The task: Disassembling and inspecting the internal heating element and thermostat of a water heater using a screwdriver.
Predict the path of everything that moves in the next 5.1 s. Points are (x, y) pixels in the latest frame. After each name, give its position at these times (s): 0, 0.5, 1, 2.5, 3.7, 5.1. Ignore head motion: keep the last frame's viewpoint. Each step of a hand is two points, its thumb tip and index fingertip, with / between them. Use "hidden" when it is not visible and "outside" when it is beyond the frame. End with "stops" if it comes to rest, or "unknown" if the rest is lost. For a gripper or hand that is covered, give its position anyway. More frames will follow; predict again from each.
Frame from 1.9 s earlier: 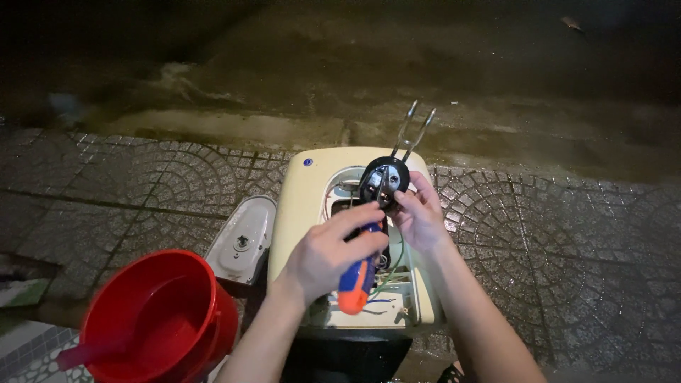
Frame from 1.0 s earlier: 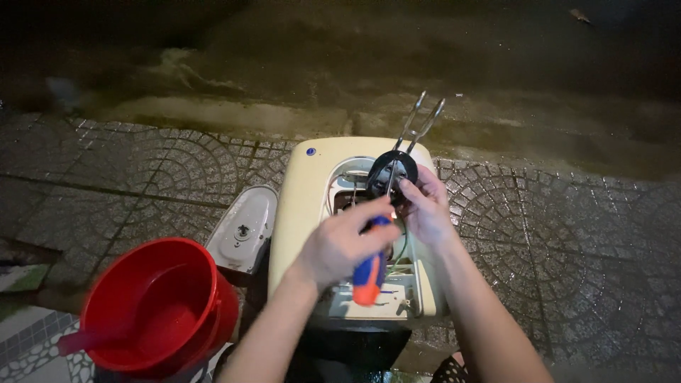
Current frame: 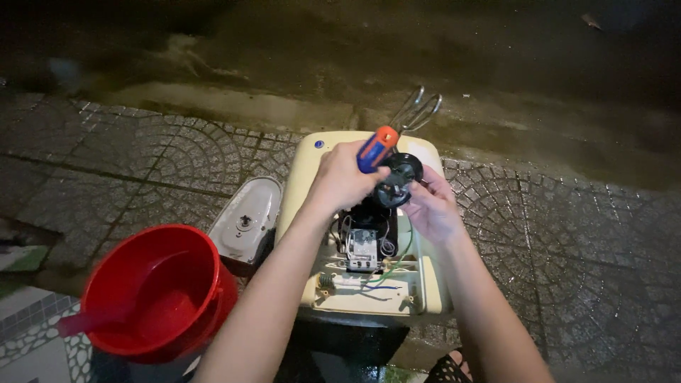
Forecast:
blue and orange screwdriver: (372, 155) (361, 157) (355, 181) (338, 192) (338, 191) hidden
heating element with black oval flange: (398, 172) (390, 170) (389, 183) (366, 198) (367, 204) (360, 208)
left hand: (386, 171)/(378, 164) (372, 168)/(361, 169) (367, 199)/(364, 183) (353, 214)/(345, 198) (353, 216)/(350, 199) (201, 312)/(205, 310)
right hand: (408, 182)/(406, 165) (409, 175)/(403, 160) (400, 174)/(392, 171) (369, 215)/(366, 190) (382, 225)/(377, 210) (386, 234)/(381, 219)

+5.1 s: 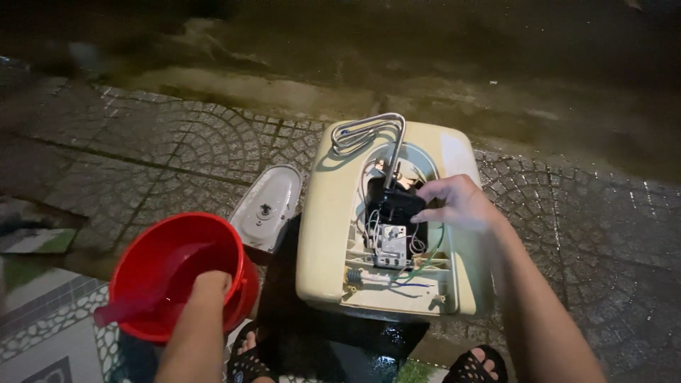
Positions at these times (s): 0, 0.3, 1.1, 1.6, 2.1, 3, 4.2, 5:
heating element with black oval flange: (395, 198) (392, 187) (400, 187) (400, 187) (400, 187) (399, 194) (419, 161) (446, 134)
left hand: (222, 295)/(226, 294) (231, 282)/(231, 272) (237, 227)/(225, 227) (464, 195)/(460, 143) (479, 209)/(476, 144) (397, 210)/(387, 190) (383, 137)/(389, 155) (430, 178)/(402, 124)
right hand: (415, 225)/(409, 209) (409, 220)/(406, 199) (420, 180)/(413, 172) (411, 180)/(420, 133) (446, 169)/(452, 128) (410, 219)/(415, 204) (446, 161)/(439, 157) (438, 166)/(461, 130)

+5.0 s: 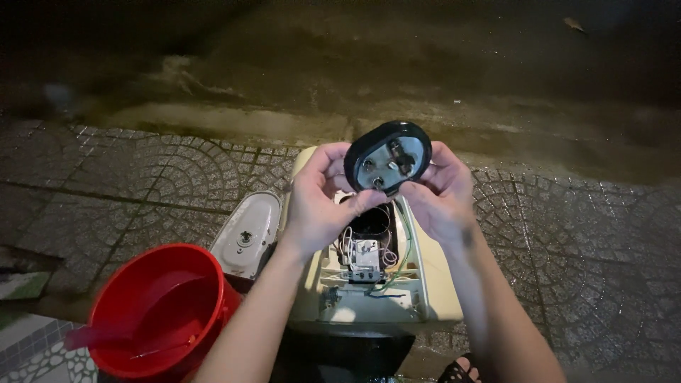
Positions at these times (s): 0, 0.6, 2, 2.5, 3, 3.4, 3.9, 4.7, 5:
heating element with black oval flange: (386, 159) (378, 183) (367, 211) (364, 210) (372, 220) (364, 212) (329, 186) (293, 158) (272, 147)
left hand: (384, 197)/(356, 150) (388, 212)/(365, 140) (382, 251)/(371, 160) (330, 228)/(346, 201) (349, 220)/(348, 215) (339, 212)/(343, 206) (330, 190)/(323, 178) (316, 180)/(293, 181) (328, 178)/(293, 150)
right hand: (392, 185)/(409, 152) (417, 211)/(401, 178) (407, 221)/(382, 186) (396, 201)/(380, 189) (400, 182)/(392, 197) (385, 169)/(386, 184) (366, 212)/(365, 194) (407, 187)/(418, 169) (409, 185)/(416, 169)

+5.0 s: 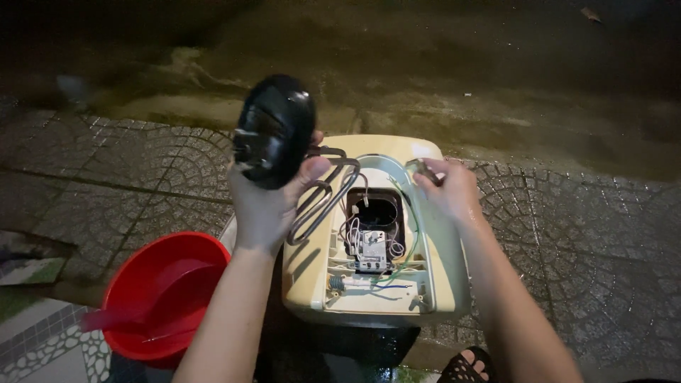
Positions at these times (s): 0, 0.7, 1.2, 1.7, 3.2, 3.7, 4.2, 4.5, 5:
heating element with black oval flange: (279, 136) (274, 136) (279, 185) (343, 125) (339, 142) (311, 127) (329, 163) (331, 158) (266, 135)
small metal mounting bracket: (424, 171) (377, 163) (375, 167) (371, 174) stops
left hand: (334, 168)/(300, 140) (325, 155)/(308, 135) (324, 223)/(294, 167) (307, 196)/(316, 157) (338, 191)/(290, 125) (351, 174)/(325, 168) (339, 194)/(330, 168) (326, 195)/(300, 140) (312, 159)/(277, 141)
right hand: (415, 177)/(423, 162) (382, 168)/(384, 164) (364, 243)/(349, 192) (385, 188)/(402, 178) (364, 185)/(385, 192) (345, 198)/(346, 192) (374, 175)/(380, 166) (368, 209)/(371, 186) (338, 224)/(342, 209)

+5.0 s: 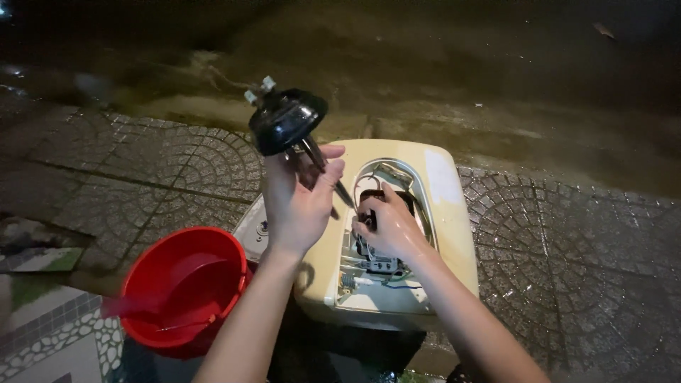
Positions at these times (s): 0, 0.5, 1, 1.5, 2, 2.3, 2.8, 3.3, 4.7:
heating element with black oval flange: (296, 132) (313, 105) (312, 104) (336, 149) (319, 158) (335, 154) (348, 163) (338, 172) (352, 182)
white thermostat block with wires: (384, 262) (384, 262) (392, 242) hidden hidden hidden hidden (391, 265) (391, 260)
left hand: (337, 156)/(306, 137) (364, 140)/(330, 99) (372, 134)/(331, 99) (358, 144)/(358, 147) (341, 154)/(346, 151) (352, 150)/(358, 149) (368, 164)/(367, 163) (360, 167)/(355, 165) (373, 183)/(364, 172)
right hand: (354, 222)/(358, 208) (367, 202)/(372, 171) (340, 262)/(348, 271) (354, 252)/(356, 227) (371, 266)/(365, 223) (366, 250)/(363, 234) (364, 257)/(363, 253) (396, 221)/(415, 209) (376, 252)/(401, 177)

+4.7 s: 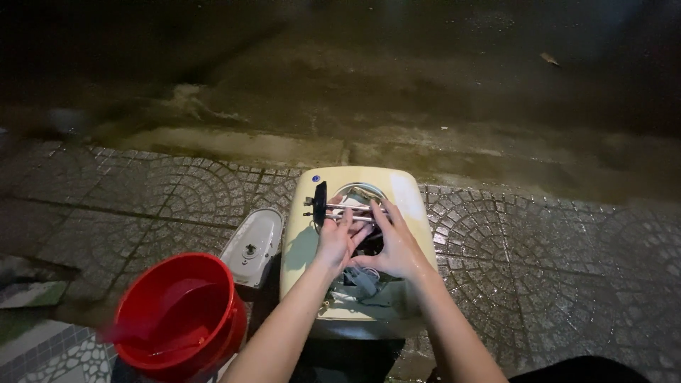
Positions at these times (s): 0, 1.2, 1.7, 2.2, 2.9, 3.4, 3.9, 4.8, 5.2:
heating element with black oval flange: (329, 207) (319, 218) (353, 215) (364, 223) stops
left hand: (347, 208)/(339, 198) (325, 240)/(311, 196) (350, 240)/(349, 201) (360, 241)/(358, 208) (373, 253)/(363, 218) (375, 296)/(368, 259) (387, 303)/(376, 262) (363, 256)/(352, 247) (351, 235)/(348, 243)
right hand: (352, 268)/(370, 202) (369, 245)/(359, 225) (395, 221)/(404, 208) (392, 235)/(413, 217) (379, 242)/(367, 217) (379, 247)/(372, 220) (379, 252)/(373, 225) (372, 251)/(372, 226) (372, 251)/(374, 225)

